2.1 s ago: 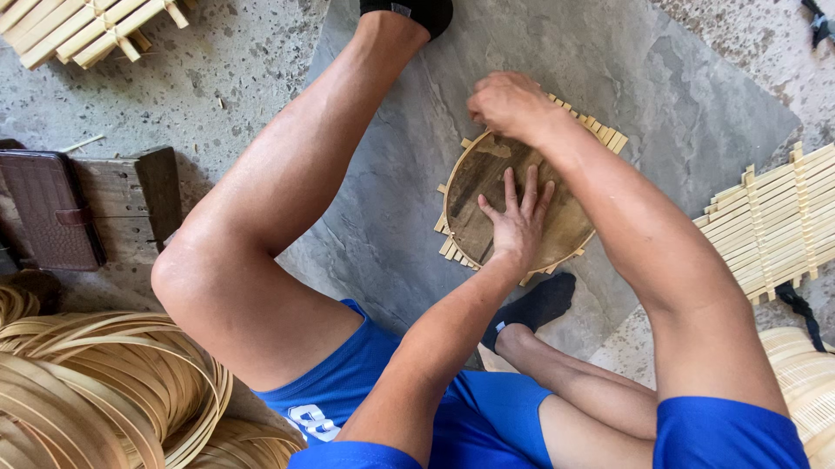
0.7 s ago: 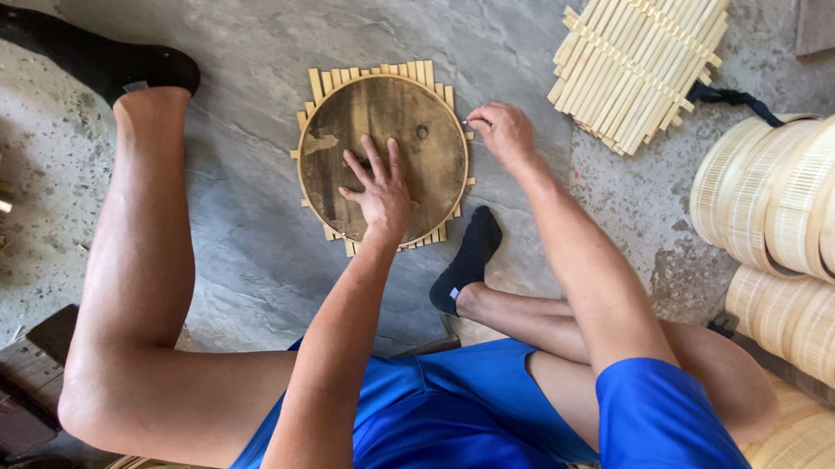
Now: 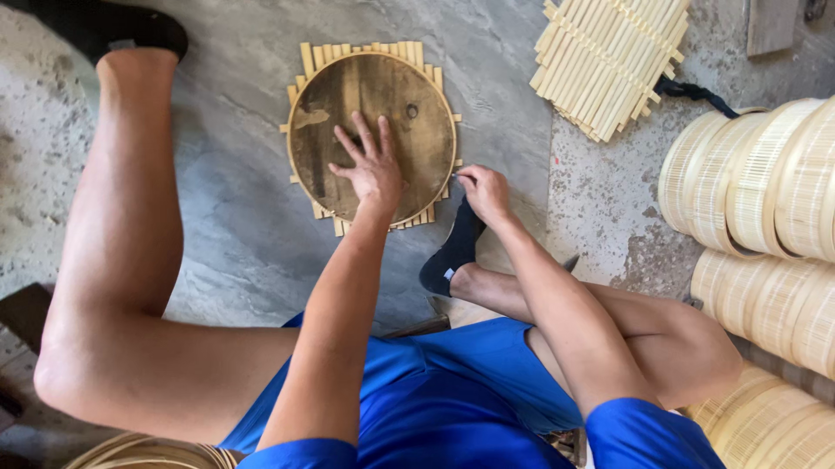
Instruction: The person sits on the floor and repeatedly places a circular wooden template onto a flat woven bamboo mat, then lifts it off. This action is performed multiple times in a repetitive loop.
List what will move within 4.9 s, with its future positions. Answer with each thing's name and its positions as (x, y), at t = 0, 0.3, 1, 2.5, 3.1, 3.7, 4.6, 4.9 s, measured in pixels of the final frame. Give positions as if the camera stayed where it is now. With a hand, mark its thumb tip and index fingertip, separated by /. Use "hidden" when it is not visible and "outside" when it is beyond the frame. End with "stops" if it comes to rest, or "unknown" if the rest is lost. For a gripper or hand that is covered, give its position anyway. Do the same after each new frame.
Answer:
round wooden template: (372, 138) (372, 138) (372, 138) (372, 138) (372, 138) (358, 144) outside outside
woven bamboo slat mat: (372, 135) (372, 135) (372, 135) (372, 135) (372, 135) (372, 135) (425, 117) (403, 128)
small blue pen: (457, 175) hidden hidden hidden (434, 192) (450, 171) (476, 137) (458, 155)
left hand: (403, 188)/(381, 121) (388, 162)/(382, 115) (395, 154)/(383, 106) (380, 154)/(376, 107) (394, 185)/(368, 110) (372, 165)/(357, 115) outside (287, 136)/(291, 148)
right hand: (459, 177)/(459, 173) (422, 214)/(421, 207) (294, 194)/(289, 186) (381, 238)/(373, 227) (451, 201)/(436, 198) (515, 123)/(514, 122) (488, 127)/(477, 134) (462, 143)/(457, 152)

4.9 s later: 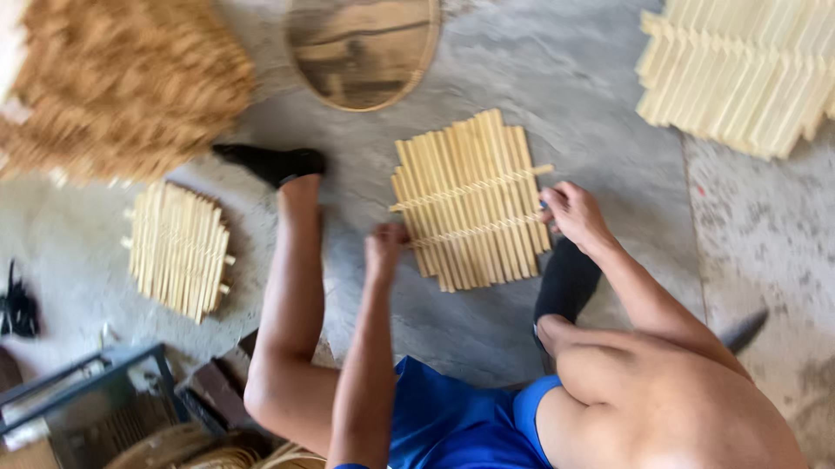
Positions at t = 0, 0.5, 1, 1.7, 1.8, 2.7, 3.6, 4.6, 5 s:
woven bamboo slat mat: (471, 201) (305, 186) (158, 286) (123, 264) stops
woven bamboo slat mat: (741, 65) (741, 65) (741, 65) (741, 65) (741, 65) (741, 65) (645, 55) (344, 244) (383, 190)
small blue pen: (544, 206) (553, 195) (499, 292) hidden hidden hidden hidden hidden hidden
left hand: (391, 224)/(398, 231) (249, 316)/(258, 309) (174, 326)/(176, 326) (230, 276)/(256, 287) (268, 258)/(269, 266) (519, 146)/(514, 155) (525, 115)/(529, 125) (245, 230)/(266, 222) (328, 230)/(331, 222)
right hand: (545, 195)/(545, 203) (554, 178)/(549, 187) (375, 272)/(380, 280) (188, 367)/(186, 373) (186, 381)/(185, 387) (456, 289)/(457, 285) (463, 278)/(460, 271) (469, 217)/(471, 219) (455, 194)/(463, 190)

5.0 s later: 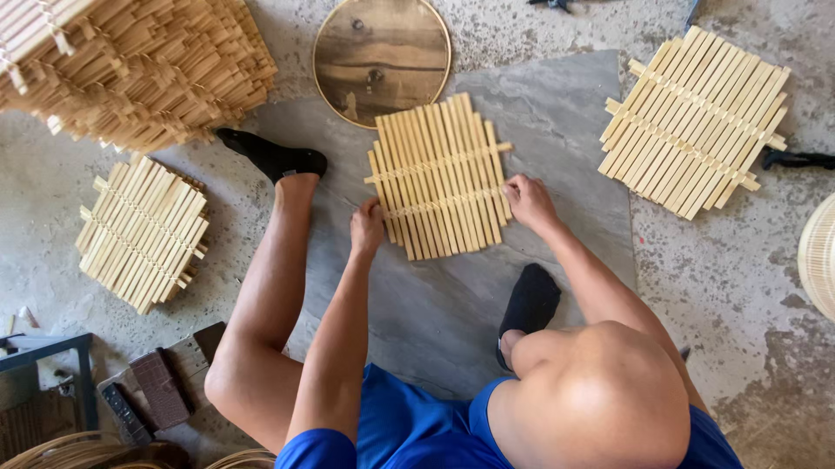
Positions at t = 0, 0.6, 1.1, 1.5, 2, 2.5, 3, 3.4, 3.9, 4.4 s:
round wooden template: (382, 60) (382, 60) (380, 54) (469, 182) (471, 197) (469, 189) stops
woven bamboo slat mat: (438, 177) (456, 203) (452, 206) (479, 173) (476, 188) (472, 189) (473, 188) (471, 184) (474, 183) (479, 183)
small blue pen: hidden hidden (510, 235) (550, 207) (550, 215) (553, 214) (556, 215) (554, 211) (563, 209) (565, 204)
left hand: (377, 211)/(379, 204) (365, 121)/(366, 129) (341, 123)/(343, 121) (391, 204)/(399, 202) (400, 211)/(400, 203) (388, 217)/(388, 217) (391, 216)/(390, 216) (391, 215)/(391, 214) (384, 213)/(389, 215) (399, 213)/(398, 211)
right hand: (505, 189)/(511, 186) (502, 230)/(505, 230) (515, 221)/(509, 225) (560, 196)/(550, 198) (551, 212)/(550, 215) (558, 203)/(553, 209) (560, 200)/(554, 209) (561, 198)/(555, 206) (568, 196)/(564, 199) (571, 191)/(567, 195)

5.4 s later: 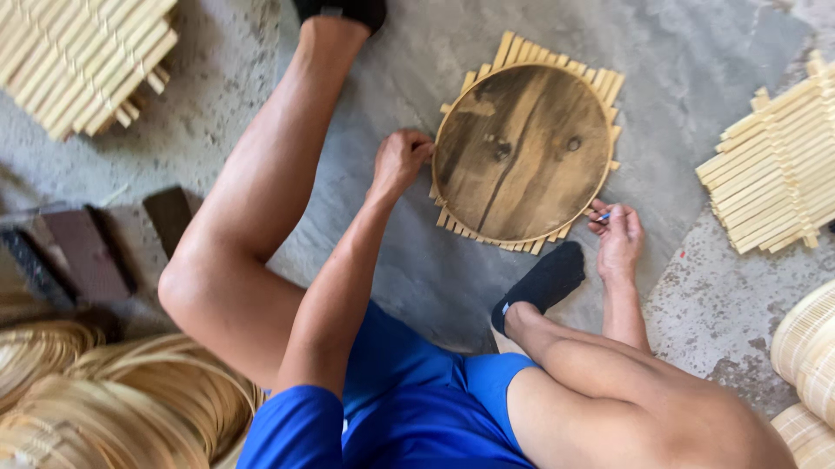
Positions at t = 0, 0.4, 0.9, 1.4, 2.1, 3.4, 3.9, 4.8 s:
woven bamboo slat mat: (526, 146) (528, 146) (533, 149) (537, 148) (537, 146) (539, 144) (529, 135) (533, 128)
left hand: (432, 148)/(431, 146) (433, 146)/(430, 143) (438, 144)/(435, 139) (433, 143)/(429, 136) (429, 147)/(424, 141) (429, 133)/(427, 134) (422, 125)/(424, 123) (436, 130)/(436, 126)

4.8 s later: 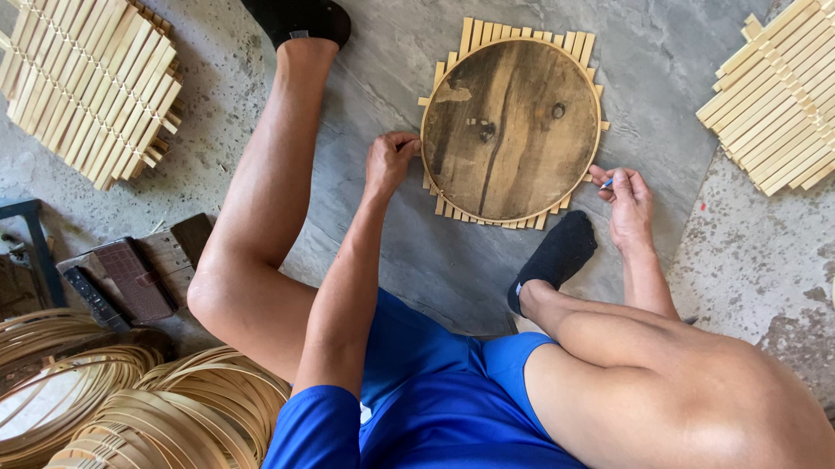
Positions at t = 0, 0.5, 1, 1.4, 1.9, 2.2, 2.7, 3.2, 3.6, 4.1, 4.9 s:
small blue pen: (607, 184) (602, 187) (617, 187) (661, 158) (438, 94) hidden hidden hidden hidden (601, 121) (703, 126)
left hand: (419, 143)/(419, 139) (418, 144)/(418, 141) (498, 167)/(501, 118) (515, 196)/(520, 114) (519, 161)/(526, 119) (525, 160)/(528, 118) (521, 162)/(531, 109) (520, 181)/(529, 115) (522, 206)/(534, 122) (518, 200)/(528, 117) (527, 185)/(526, 104)
right hand: (619, 172)/(608, 175) (614, 177)/(607, 182) (634, 181)/(621, 183) (674, 151)/(666, 152) (437, 88)/(437, 83) (426, 104)/(426, 99) (447, 81)/(450, 77) (477, 57)/(470, 55) (569, 62)/(570, 59) (606, 123)/(607, 122) (715, 138)/(711, 136)

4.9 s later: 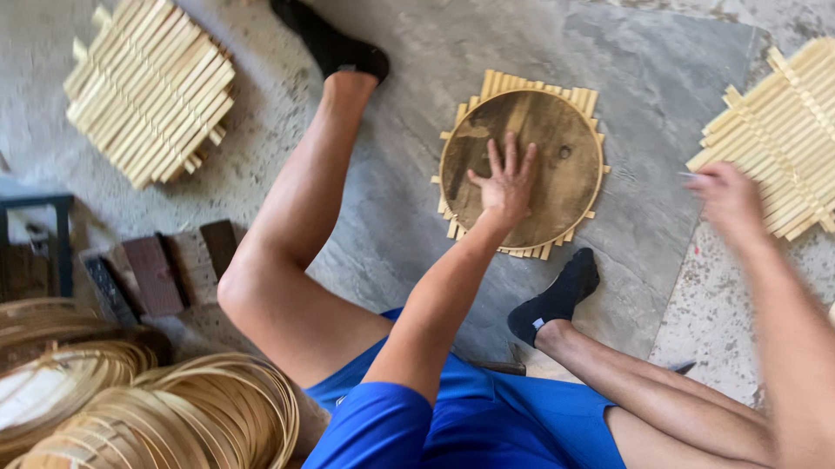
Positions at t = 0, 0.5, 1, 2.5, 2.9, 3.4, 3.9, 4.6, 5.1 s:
small blue pen: (690, 175) (690, 184) (598, 173) hidden hidden hidden hidden hidden hidden
left hand: (531, 218)/(532, 144) (523, 188)/(530, 144) (516, 219)/(522, 148) (522, 175)/(530, 137) (522, 174)/(531, 134) (522, 177)/(530, 135) (529, 210)/(535, 136) (522, 211)/(531, 133) (453, 145)/(435, 134)
right hand: (702, 185)/(699, 184) (693, 194)/(697, 190) (602, 178)/(606, 172) (418, 190)/(419, 184) (427, 203)/(427, 196) (430, 211)/(428, 201) (480, 255)/(476, 246) (587, 225)/(581, 225) (688, 194)/(690, 197)

